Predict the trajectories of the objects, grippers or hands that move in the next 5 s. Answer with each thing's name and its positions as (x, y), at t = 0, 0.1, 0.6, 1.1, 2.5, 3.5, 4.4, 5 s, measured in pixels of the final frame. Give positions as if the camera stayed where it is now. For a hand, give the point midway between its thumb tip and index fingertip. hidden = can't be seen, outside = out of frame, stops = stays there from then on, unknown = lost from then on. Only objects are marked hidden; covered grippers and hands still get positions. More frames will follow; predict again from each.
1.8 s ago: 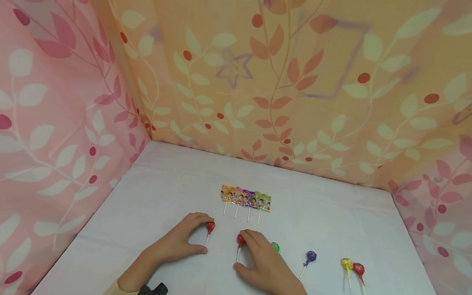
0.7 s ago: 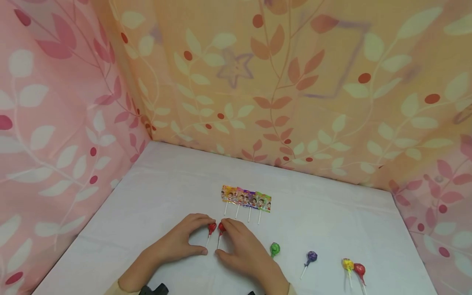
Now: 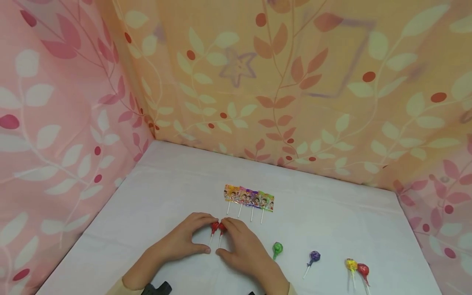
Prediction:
green lollipop: (276, 252) (276, 252) (276, 252) (276, 252) (276, 254) (276, 255) (260, 243) (247, 237)
right hand: (218, 237) (218, 237) (220, 236) (224, 239) (268, 254) (270, 259) (255, 248) (243, 243)

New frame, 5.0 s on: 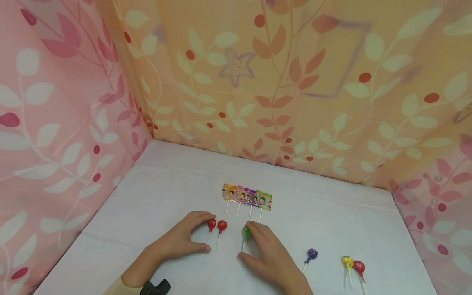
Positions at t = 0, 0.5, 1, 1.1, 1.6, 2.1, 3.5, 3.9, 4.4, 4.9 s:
green lollipop: (246, 235) (234, 233) stops
right hand: (241, 240) (229, 238) (226, 237) (226, 237) (225, 237) (225, 236) (259, 245) (274, 249) (292, 255) (302, 263)

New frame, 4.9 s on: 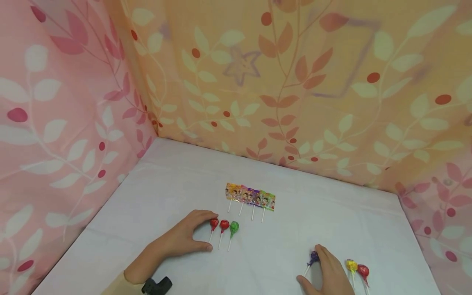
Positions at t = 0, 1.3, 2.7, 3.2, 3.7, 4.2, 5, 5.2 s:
purple lollipop: (313, 260) (310, 261) (269, 241) (255, 237) (245, 236) stops
right hand: (305, 265) (303, 266) (263, 246) (249, 243) (240, 240) stops

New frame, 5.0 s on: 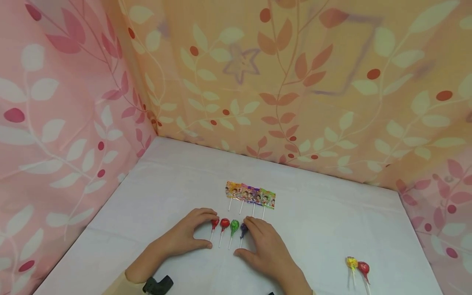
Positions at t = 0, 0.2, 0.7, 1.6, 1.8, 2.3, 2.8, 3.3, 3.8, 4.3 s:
right hand: (238, 237) (240, 237) (247, 243) (283, 253) (290, 253) (307, 257) (332, 259) (345, 267) (347, 271) (342, 273)

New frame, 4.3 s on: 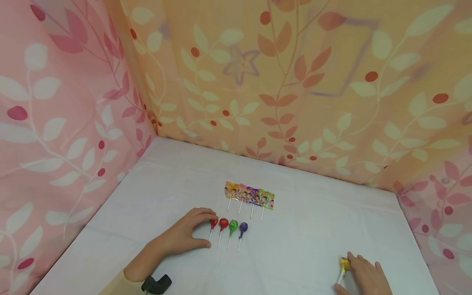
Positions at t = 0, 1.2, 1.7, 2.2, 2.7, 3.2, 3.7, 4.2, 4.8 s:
yellow lollipop: (344, 268) (339, 261) (316, 247) (283, 237) (264, 235) (254, 235) stops
right hand: (339, 273) (332, 268) (310, 254) (278, 244) (260, 242) (250, 243) (247, 241) (247, 240) (268, 243)

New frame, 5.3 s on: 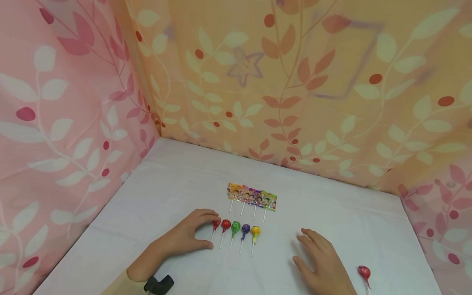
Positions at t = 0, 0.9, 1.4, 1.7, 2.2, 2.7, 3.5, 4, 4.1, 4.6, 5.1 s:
red lollipop: (366, 276) (366, 276) (366, 276) (366, 277) (366, 279) (358, 274) (347, 266) (328, 254) (323, 252) (300, 244) (281, 241)
right hand: (296, 250) (331, 265) (353, 278) (358, 285) (356, 289) unknown

